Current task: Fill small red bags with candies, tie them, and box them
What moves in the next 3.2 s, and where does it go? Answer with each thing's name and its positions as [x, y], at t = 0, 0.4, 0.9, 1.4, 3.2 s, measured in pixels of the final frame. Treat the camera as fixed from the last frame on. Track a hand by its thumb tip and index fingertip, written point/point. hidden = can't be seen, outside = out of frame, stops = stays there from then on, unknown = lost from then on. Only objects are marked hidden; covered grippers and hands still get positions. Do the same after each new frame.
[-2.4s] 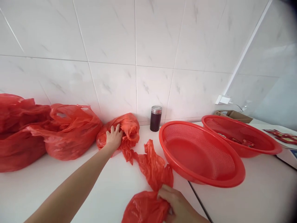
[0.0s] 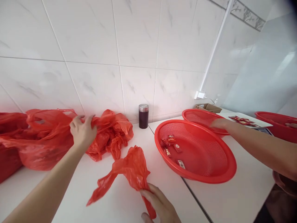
small red plastic bag: [131, 170] [134, 176] [143, 195] [124, 208] [145, 207]
handful of red and black wrapped candies: [166, 147] [166, 147] [166, 147] [166, 147] [157, 142]
left hand: [96, 121]/[92, 114] [131, 189]/[135, 165] [94, 202]/[96, 188] [85, 201]/[85, 202] [105, 200]/[110, 179]
right hand: [151, 217]/[140, 193] [159, 197]/[143, 191] [181, 178]/[176, 167] [145, 213]/[140, 206] [156, 131]/[151, 145]

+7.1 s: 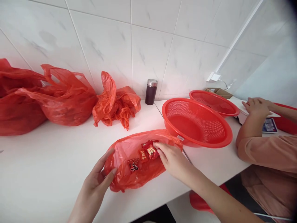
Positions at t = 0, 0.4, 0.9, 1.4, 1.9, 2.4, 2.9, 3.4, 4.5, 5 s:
small red plastic bag: [141, 159] [143, 161] [147, 161] [146, 160] [151, 160] [150, 158] [145, 159] [126, 154] [106, 174] [108, 165]
left hand: [118, 165]/[114, 149] [119, 167]/[118, 152] [126, 175]/[133, 164] [124, 172]/[130, 163] [141, 168]/[143, 156] [133, 164]/[138, 157] [119, 174]/[111, 161] [82, 100]/[96, 100] unknown
right hand: [161, 151]/[153, 145] [164, 160]/[158, 153] [152, 173]/[146, 158] [148, 178]/[141, 165] [164, 162]/[159, 154] [150, 169]/[143, 160] [179, 164]/[175, 158] [190, 97]/[184, 89] [136, 163]/[133, 143] [149, 142]/[137, 138]

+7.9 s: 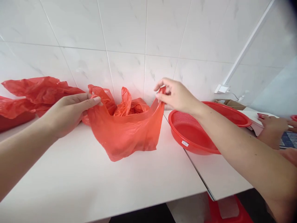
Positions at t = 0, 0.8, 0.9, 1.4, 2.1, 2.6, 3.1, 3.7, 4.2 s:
small red plastic bag: [129, 134] [129, 151] [130, 146] [133, 140] [135, 139] [139, 142] [139, 145] [140, 146] [145, 151]
right hand: [157, 99]/[153, 95] [138, 112]/[134, 101] [140, 117]/[137, 106] [137, 109]/[131, 105] [158, 116]/[154, 119] [148, 125]/[144, 126] [149, 129]/[149, 131] [155, 129]/[154, 129] [151, 124]/[150, 128]

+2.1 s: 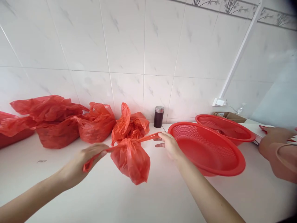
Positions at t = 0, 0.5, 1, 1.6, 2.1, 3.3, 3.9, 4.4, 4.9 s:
small red plastic bag: [132, 159] [137, 161] [138, 163] [139, 164] [144, 171] [132, 172] [134, 178] [127, 180] [131, 169]
left hand: [109, 154]/[120, 150] [134, 143]/[137, 145] [127, 156]/[128, 155] [123, 162]/[125, 164] [136, 174]/[138, 179] [116, 159]/[123, 157] [136, 162]/[135, 164] [131, 156]/[131, 153] [107, 146]/[106, 148]
right hand: [156, 133]/[152, 137] [146, 142]/[143, 143] [149, 145]/[148, 148] [155, 145]/[153, 145] [150, 140]/[149, 144] [154, 138]/[153, 144] [153, 133]/[151, 139] [129, 165]/[127, 158] [139, 149]/[133, 154]

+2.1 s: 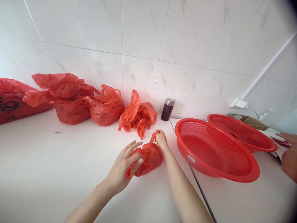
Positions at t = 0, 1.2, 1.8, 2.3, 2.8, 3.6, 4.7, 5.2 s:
small red plastic bag: [147, 159] [137, 157] [137, 163] [131, 163] [136, 154] [140, 159] hidden hidden
left hand: [140, 159]/[141, 164] [122, 143]/[128, 141] [141, 149]/[139, 150] [137, 142]/[137, 140] [115, 129]/[114, 130] [148, 148]/[151, 147] unknown
right hand: [156, 131]/[155, 134] [162, 129]/[159, 135] [162, 124]/[159, 129] [134, 150]/[133, 144] [146, 137]/[139, 140] [145, 135]/[144, 137] [140, 137]/[139, 136] [188, 126]/[182, 118]

